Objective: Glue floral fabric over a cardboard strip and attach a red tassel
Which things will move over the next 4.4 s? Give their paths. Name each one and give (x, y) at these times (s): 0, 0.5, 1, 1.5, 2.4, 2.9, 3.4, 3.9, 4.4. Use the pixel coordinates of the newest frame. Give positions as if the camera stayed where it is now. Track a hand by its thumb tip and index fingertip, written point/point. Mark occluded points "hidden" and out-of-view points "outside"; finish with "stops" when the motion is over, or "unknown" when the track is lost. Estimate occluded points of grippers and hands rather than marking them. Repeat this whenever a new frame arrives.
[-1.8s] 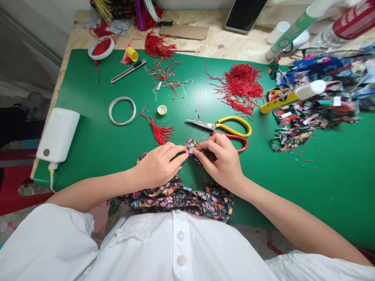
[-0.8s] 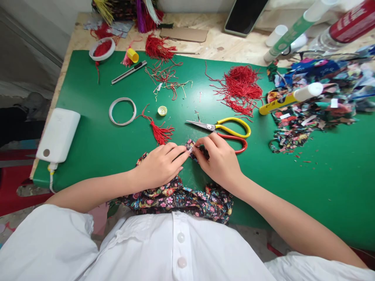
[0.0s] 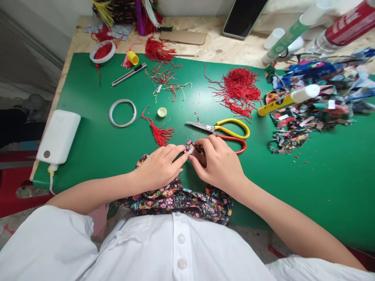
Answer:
floral fabric-covered cardboard strip: (196, 154) (194, 157) (195, 165) (193, 174) (192, 173) (194, 169) (194, 169) (190, 170) (186, 168)
left hand: (181, 166)/(188, 153) (179, 160)/(184, 146) (185, 163)/(173, 173) (185, 171)/(172, 178) (186, 167)/(173, 174) (186, 164)/(177, 170) (182, 161)/(177, 154) (179, 159)/(175, 161) (178, 160)/(173, 160)
right hand: (191, 154)/(196, 148) (194, 159)/(194, 153) (186, 171)/(192, 166) (186, 164)/(192, 173) (187, 163)/(192, 171) (190, 161)/(193, 170) (192, 165)/(199, 172) (185, 168)/(195, 177) (182, 169)/(191, 177)

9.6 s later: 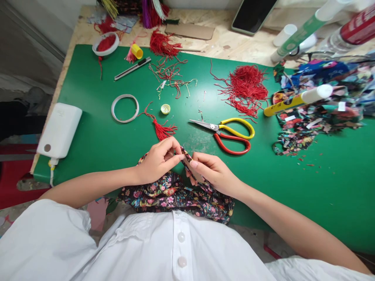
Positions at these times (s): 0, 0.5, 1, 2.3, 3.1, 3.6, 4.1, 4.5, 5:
floral fabric-covered cardboard strip: (192, 166) (192, 166) (191, 167) (187, 163) (190, 163) (194, 163) (196, 158) (198, 157) (196, 155)
small white tape backing piece: hidden hidden hidden hidden (182, 153) (183, 153) (182, 151) (185, 156) (198, 162)
left hand: (184, 156)/(178, 155) (184, 156)/(178, 156) (181, 156)/(174, 157) (180, 155)/(180, 158) (180, 154)/(179, 157) (179, 153)/(179, 156) (176, 152)/(176, 155) (180, 157)/(179, 160) (185, 161)/(186, 161)
right hand: (189, 161)/(200, 175) (188, 162)/(199, 174) (188, 163)/(198, 174) (179, 170)/(193, 175) (188, 161)/(195, 173) (192, 156)/(200, 171) (195, 150)/(202, 162) (201, 152)/(204, 155) (203, 159)/(207, 167)

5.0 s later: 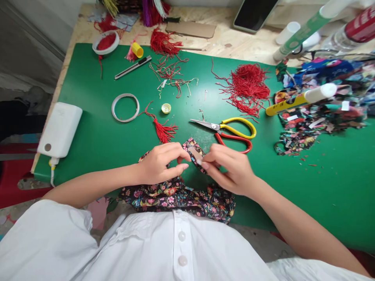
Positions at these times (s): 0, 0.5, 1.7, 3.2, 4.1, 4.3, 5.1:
floral fabric-covered cardboard strip: (197, 155) (200, 157) (196, 155) (193, 157) (189, 156) stops
red tassel with cord: (162, 130) (162, 133) (168, 134) (176, 155) stops
left hand: (186, 161)/(187, 161) (157, 126)/(153, 126) (173, 138)/(170, 133) (182, 159)/(184, 158) (177, 153)/(174, 155) stops
right hand: (204, 159)/(208, 167) (275, 129)/(286, 135) (195, 165)/(198, 149) (193, 159)/(194, 165) (191, 155)/(196, 163) stops

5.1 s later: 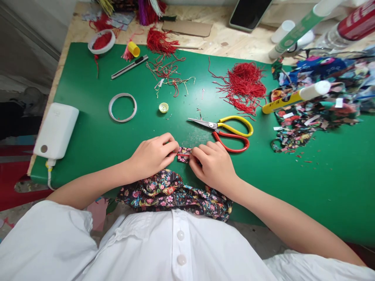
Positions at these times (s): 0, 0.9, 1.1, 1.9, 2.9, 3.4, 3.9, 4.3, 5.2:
right hand: (190, 154)/(195, 162) (195, 154)/(200, 161) (197, 154)/(202, 162) (191, 159)/(191, 158) (195, 160)/(194, 158) (194, 160)/(187, 156) (194, 160)/(187, 156) (196, 160)/(192, 159) (196, 159)/(194, 160)

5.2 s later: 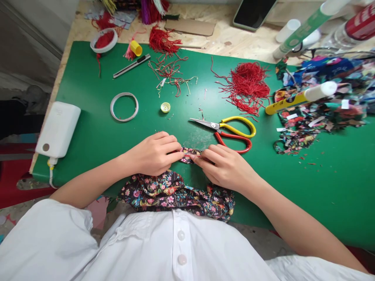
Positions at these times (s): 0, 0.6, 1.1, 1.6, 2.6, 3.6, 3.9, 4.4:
floral fabric-covered cardboard strip: (192, 156) (192, 156) (192, 156) (193, 157) (201, 159) stops
red tassel with cord: (173, 152) (173, 153) (173, 154) (174, 153) (173, 153) (163, 145) (163, 145) (173, 151)
scissors with yellow and red handles: (227, 130) (227, 130) (227, 130) (227, 130) (222, 125) (210, 122) (210, 122) (206, 113)
small pale yellow-green uncapped glue stick: (166, 108) (166, 108) (166, 108) (166, 108) (166, 108) (166, 108) (162, 101) (162, 101)
left hand: (175, 157)/(181, 156) (181, 159)/(187, 156) (181, 160)/(188, 156) (179, 160)/(188, 156) (178, 157)/(187, 156) (164, 125)/(170, 115) (161, 121)/(166, 110) (175, 151)/(175, 147)
right hand: (198, 160)/(196, 160) (200, 159)/(195, 157) (198, 156)/(200, 157) (199, 156)/(203, 161) (227, 132)/(228, 125) (215, 134)/(217, 135) (213, 141)/(217, 135) (212, 136)/(211, 127)

